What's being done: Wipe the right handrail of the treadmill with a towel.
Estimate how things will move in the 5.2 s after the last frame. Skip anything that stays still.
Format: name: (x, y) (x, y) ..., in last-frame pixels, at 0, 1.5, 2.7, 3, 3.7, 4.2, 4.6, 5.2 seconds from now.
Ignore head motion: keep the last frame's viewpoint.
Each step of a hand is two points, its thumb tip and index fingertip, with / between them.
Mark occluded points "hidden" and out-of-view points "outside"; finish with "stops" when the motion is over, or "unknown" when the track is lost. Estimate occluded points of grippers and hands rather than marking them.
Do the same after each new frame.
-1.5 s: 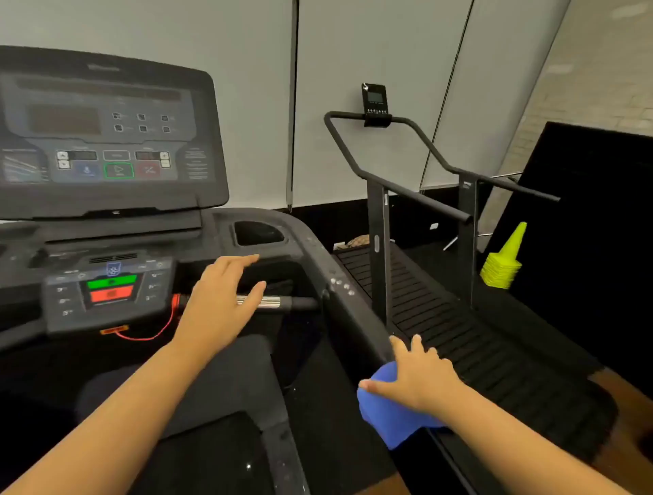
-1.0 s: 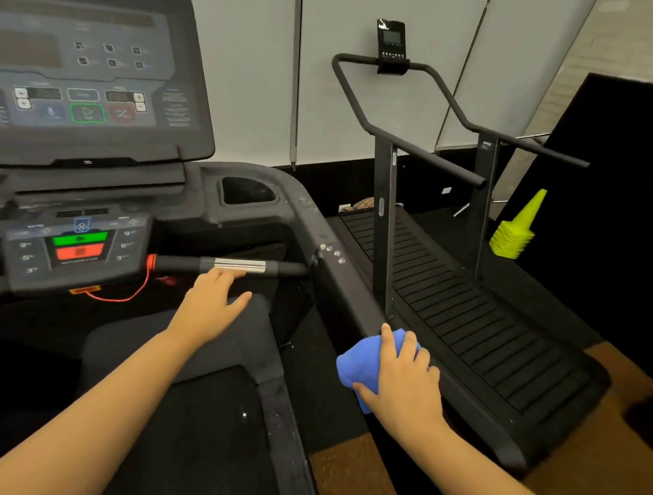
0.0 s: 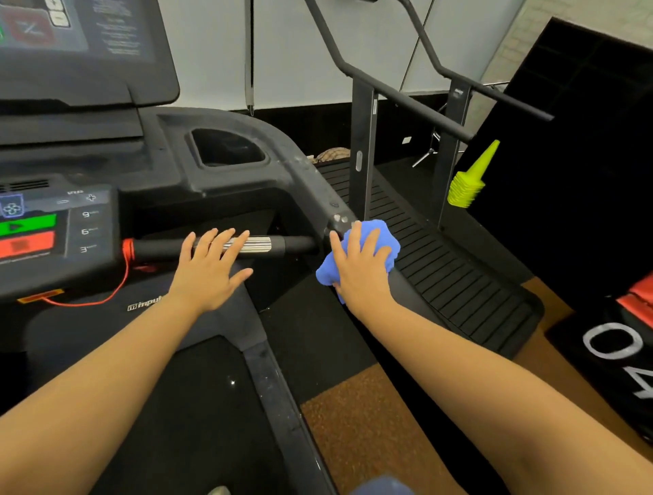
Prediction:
blue towel: (359, 251) (370, 268) (344, 297) (353, 299) (286, 300) (311, 274) (313, 255) (371, 249)
left hand: (248, 269)/(240, 235) (253, 267)/(242, 230) (330, 250)/(323, 228) (335, 270)/(340, 297) (287, 248)/(303, 248) (329, 276)/(320, 236) (303, 219)/(321, 233) (390, 270)/(395, 254)
right hand: (339, 280)/(339, 232) (350, 298)/(344, 244) (367, 315)/(367, 296) (370, 320)/(358, 269) (283, 303)/(277, 280) (286, 304)/(284, 273) (357, 277)/(356, 242) (400, 305)/(414, 270)

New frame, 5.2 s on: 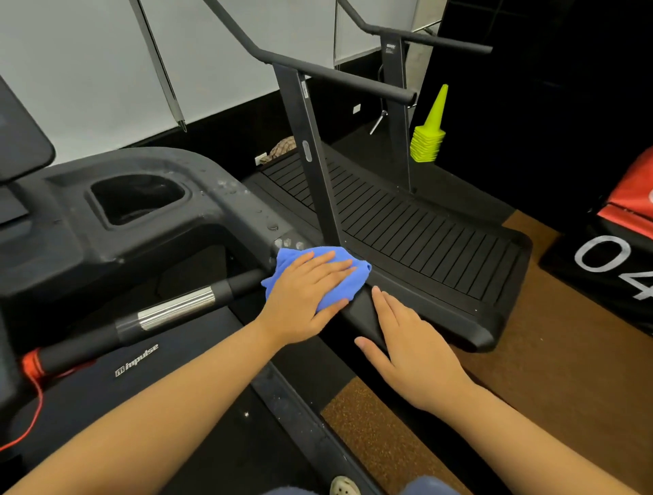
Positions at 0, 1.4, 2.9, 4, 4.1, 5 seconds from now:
blue towel: (321, 272) (315, 263) (286, 223) (312, 254) (301, 243) (257, 207)
left hand: (347, 291)/(350, 267) (326, 250)/(325, 254) (298, 214)/(289, 225) (311, 256)/(317, 252) (298, 240)/(303, 236) (278, 218)/(264, 222)
right hand: (361, 338)/(374, 282) (361, 311)/(363, 271) (366, 316)/(377, 268) (367, 322)/(378, 274) (371, 323)/(377, 275) (325, 289)/(340, 249)

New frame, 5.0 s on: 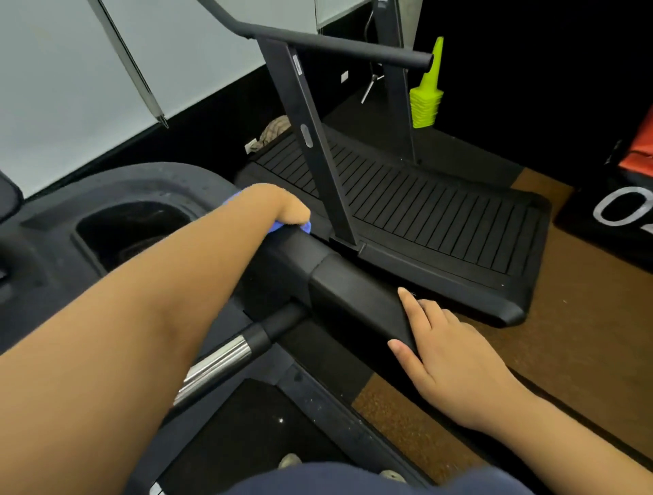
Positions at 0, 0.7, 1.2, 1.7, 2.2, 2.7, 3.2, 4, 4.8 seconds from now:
blue towel: (278, 225) (239, 224) (216, 215) (264, 256) (210, 203) (160, 195) (246, 219) (176, 208) (176, 205)
left hand: (304, 236)/(287, 240) (245, 216)/(256, 199) (215, 170)/(213, 185) (275, 219)/(276, 228) (188, 162)/(184, 164) (157, 152)/(156, 162) (249, 204)/(259, 208) (150, 172)/(99, 171) (197, 161)/(203, 166)
right hand: (398, 343)/(398, 277) (308, 295)/(325, 243) (301, 285)/(319, 243) (300, 289)/(321, 248) (272, 263)/(275, 220) (274, 264)/(270, 225) (274, 265)/(271, 225) (277, 267)/(274, 228) (278, 265)/(275, 228)

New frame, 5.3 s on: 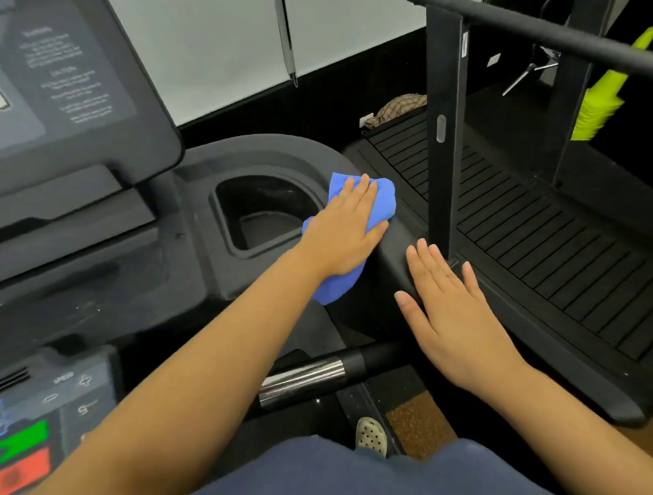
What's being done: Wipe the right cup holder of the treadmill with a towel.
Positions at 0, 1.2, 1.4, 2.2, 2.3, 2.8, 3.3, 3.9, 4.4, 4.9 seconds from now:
blue towel: (357, 230) (330, 200) (263, 187) (304, 203) (309, 204) (273, 202) (338, 221) (331, 206) (264, 189) (346, 232)
left hand: (381, 219)/(369, 179) (218, 295)/(191, 267) (213, 296)/(191, 266) (210, 295)/(184, 263) stops
right hand: (400, 292)/(407, 242) (321, 187)/(308, 171) (276, 201)/(250, 182) (294, 213)/(311, 207) (296, 205)/(317, 207) (278, 216)/(249, 211) (310, 214)/(318, 226) (303, 192)/(290, 171) (216, 176)/(209, 164) (331, 223)/(318, 210)

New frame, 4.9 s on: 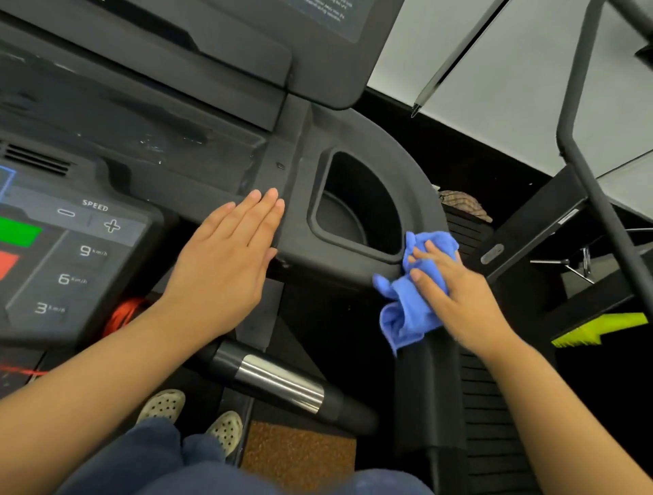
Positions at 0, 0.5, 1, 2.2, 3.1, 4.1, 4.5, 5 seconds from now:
blue towel: (413, 291) (346, 272) (320, 216) (388, 305) (320, 235) (339, 269) (307, 252) (365, 283)
left hand: (266, 245)/(268, 199) (268, 243)/(268, 198) (266, 242)/(267, 199) (268, 243)/(269, 198) (260, 240)/(264, 200) (268, 245)/(267, 202) (266, 246)/(268, 204) (248, 276)/(273, 208)
right hand: (412, 274)/(404, 251) (324, 278)/(332, 227) (303, 158)/(317, 133) (366, 284)/(365, 241) (283, 241)/(283, 209) (310, 267)/(345, 231) (268, 253)/(313, 213) (343, 295)/(364, 238)

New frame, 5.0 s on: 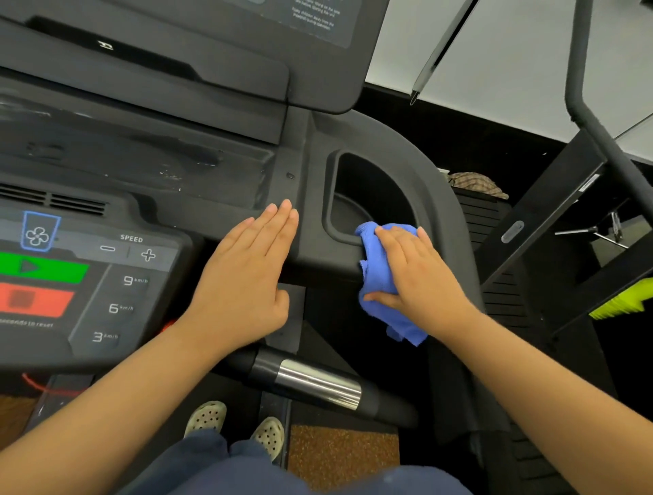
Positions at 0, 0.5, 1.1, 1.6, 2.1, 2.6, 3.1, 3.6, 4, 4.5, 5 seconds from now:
blue towel: (386, 278) (281, 239) (255, 210) (272, 226) (306, 189) (347, 158) (351, 160) (328, 209) (330, 177) (359, 236) (321, 209)
left hand: (274, 285)/(289, 217) (218, 164)/(238, 121) (316, 241)/(297, 192) (327, 239)/(310, 193) (330, 151)/(317, 117) (371, 115)/(360, 126) (370, 165)/(376, 137) (362, 224)/(314, 230) (349, 216)/(344, 224) (396, 239)/(392, 247) (377, 234)/(352, 242)
right hand: (366, 292)/(380, 234) (236, 241)/(286, 185) (251, 258)/(249, 188) (369, 268)/(370, 225) (373, 266)/(368, 225) (374, 263)/(367, 223) (373, 261)/(370, 225) (388, 258)/(381, 231) (388, 259)/(380, 232) (438, 236)/(422, 225) (429, 243)/(414, 240)

